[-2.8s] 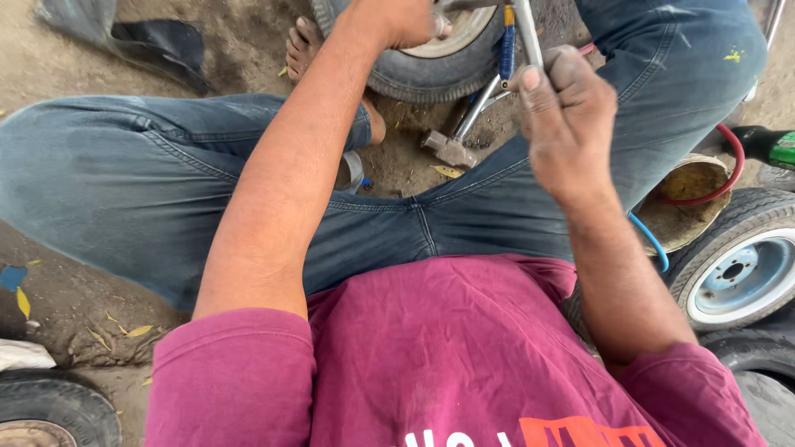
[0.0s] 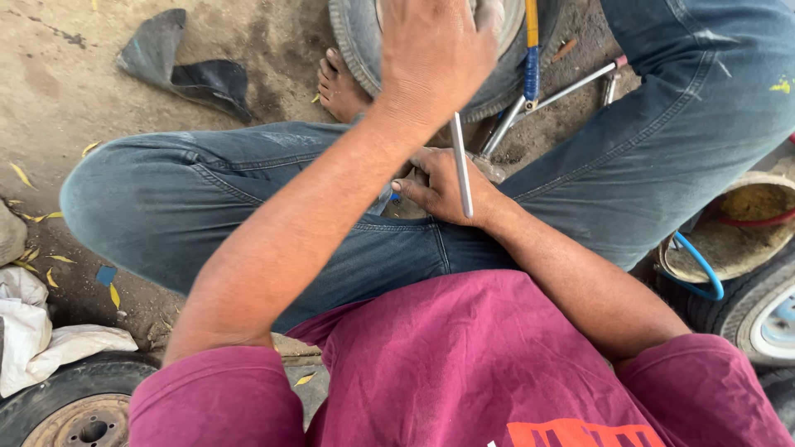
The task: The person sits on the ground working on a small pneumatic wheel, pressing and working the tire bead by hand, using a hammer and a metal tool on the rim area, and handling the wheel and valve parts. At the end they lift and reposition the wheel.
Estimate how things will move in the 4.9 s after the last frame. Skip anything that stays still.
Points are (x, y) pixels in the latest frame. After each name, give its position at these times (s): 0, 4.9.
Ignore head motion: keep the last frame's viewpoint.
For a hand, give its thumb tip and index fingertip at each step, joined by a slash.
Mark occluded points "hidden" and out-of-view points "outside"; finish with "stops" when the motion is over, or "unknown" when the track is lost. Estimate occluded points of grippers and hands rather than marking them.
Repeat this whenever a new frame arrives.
right hand: (399, 188)/(410, 171) (515, 92)/(543, 84)

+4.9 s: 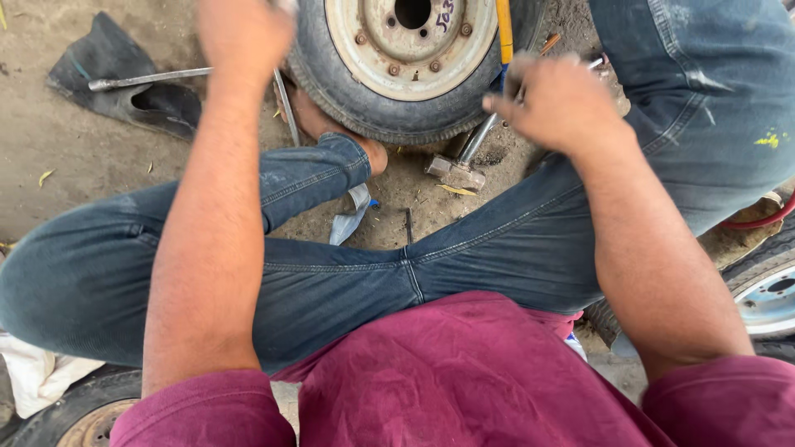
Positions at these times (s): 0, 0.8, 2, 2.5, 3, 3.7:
small metal hand tool: hidden hidden hidden (601, 92) (543, 66) (440, 21)
right hand: (488, 106)/(519, 94) (478, 386)/(487, 337) unknown

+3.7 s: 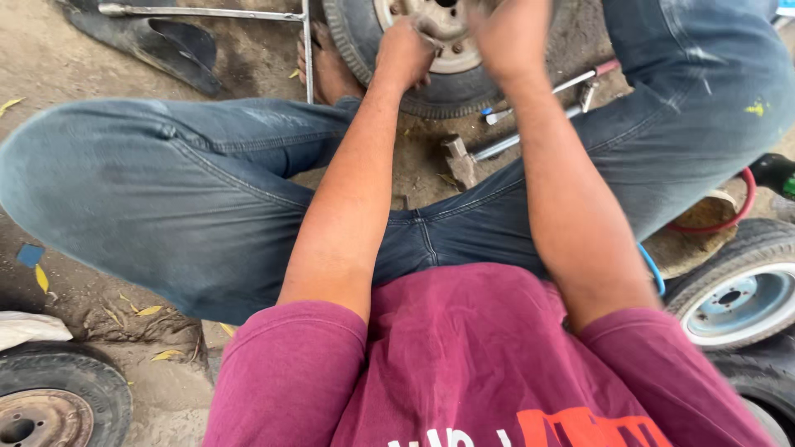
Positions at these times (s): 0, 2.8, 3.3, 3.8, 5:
small metal hand tool: (472, 10) hidden hidden (441, 21) (472, 1)
left hand: (430, 36)/(436, 22) (437, 47)/(449, 35) (434, 49)/(449, 40) (436, 47)/(446, 41) (434, 48)/(442, 45)

